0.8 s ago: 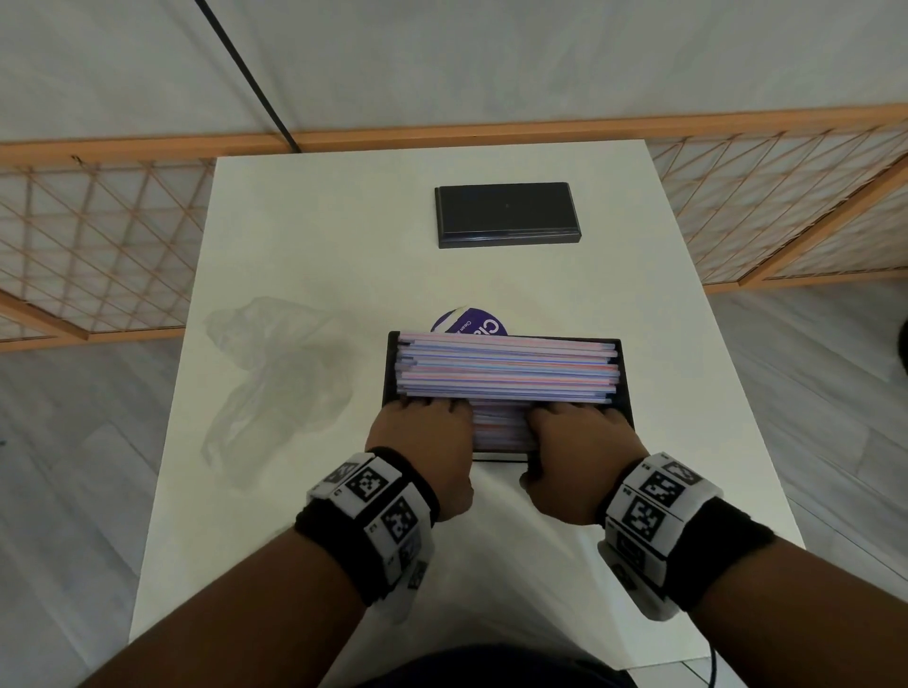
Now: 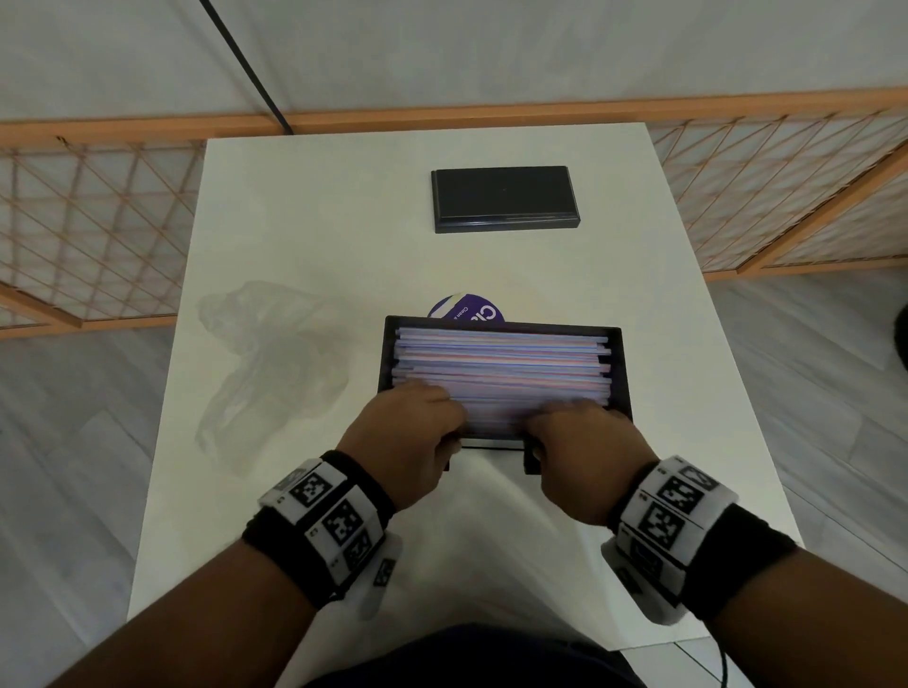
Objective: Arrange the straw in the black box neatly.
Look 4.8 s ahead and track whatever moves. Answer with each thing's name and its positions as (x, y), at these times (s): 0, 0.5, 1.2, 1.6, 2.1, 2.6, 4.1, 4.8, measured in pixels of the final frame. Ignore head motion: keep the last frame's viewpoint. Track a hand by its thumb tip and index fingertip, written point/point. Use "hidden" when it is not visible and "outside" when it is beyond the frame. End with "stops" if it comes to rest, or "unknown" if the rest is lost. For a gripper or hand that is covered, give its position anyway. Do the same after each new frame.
black rectangular box: (505, 383) (505, 383) (512, 385) (509, 381) (522, 342) (494, 348) (494, 371) (494, 371)
bunch of pink and blue straws: (504, 374) (502, 373) (497, 386) (490, 381) (519, 340) (489, 348) (484, 371) (476, 373)
left hand: (449, 448)/(445, 445) (463, 441)/(452, 437) (381, 333)/(390, 315) (383, 328)/(389, 314) (374, 308)/(425, 325) (350, 289)/(404, 314) (466, 320)/(462, 356) (452, 298)/(452, 335)
right hand: (545, 454)/(534, 453) (536, 457)/(519, 443) (427, 458)/(456, 353) (515, 415)/(530, 370) (661, 299)/(672, 343) (616, 325)/(620, 359) (508, 328)/(507, 345) (503, 327)/(497, 335)

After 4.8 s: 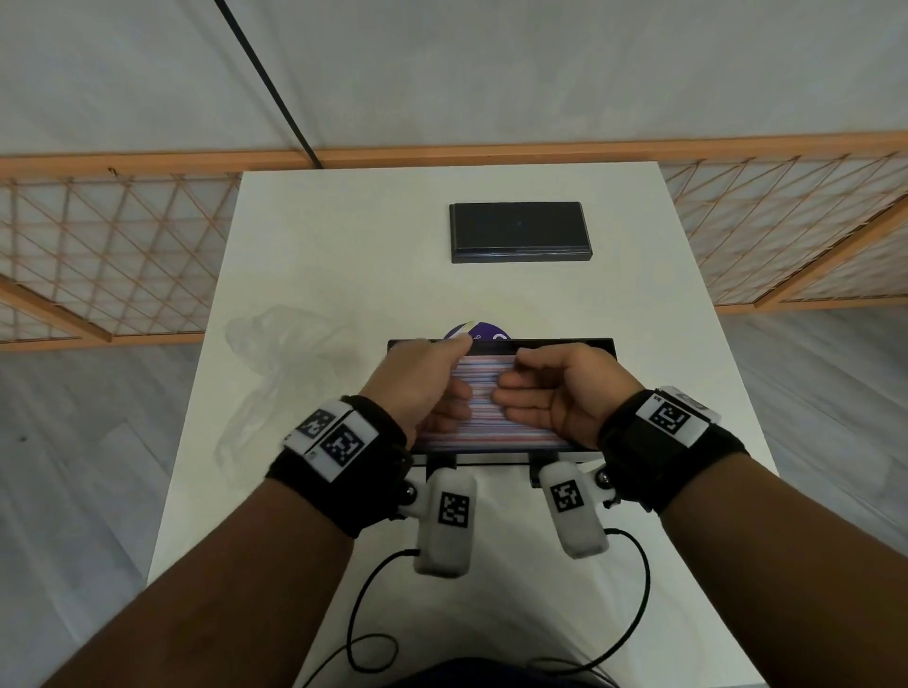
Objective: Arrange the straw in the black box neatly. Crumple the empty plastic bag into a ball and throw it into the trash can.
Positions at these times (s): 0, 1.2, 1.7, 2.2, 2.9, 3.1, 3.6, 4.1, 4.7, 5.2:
bunch of pink and blue straws: (487, 401) (485, 405) (476, 402) (476, 403) (473, 406) (471, 405) (474, 428) stops
clear plastic bag: (287, 380) (287, 380) (287, 380) (287, 380) (287, 380) (287, 380) (323, 404) (419, 249) (428, 277) (322, 353)
left hand: (465, 328)/(465, 363) (346, 321)/(416, 342) (352, 321)/(423, 350) (362, 322)/(429, 359) (371, 323)/(421, 358) (359, 313)/(388, 337) (341, 382)/(306, 382) (399, 233)/(397, 274) (437, 282)/(456, 266) (307, 332)/(304, 310)
right hand: (514, 357)/(508, 364) (537, 357)/(543, 385) (526, 368)/(530, 376) (495, 360)/(485, 369) (486, 357)/(473, 361) (515, 342)/(506, 352) (620, 276)/(610, 309) (425, 334)/(467, 185) (420, 296)/(428, 355) (294, 414)/(311, 330)

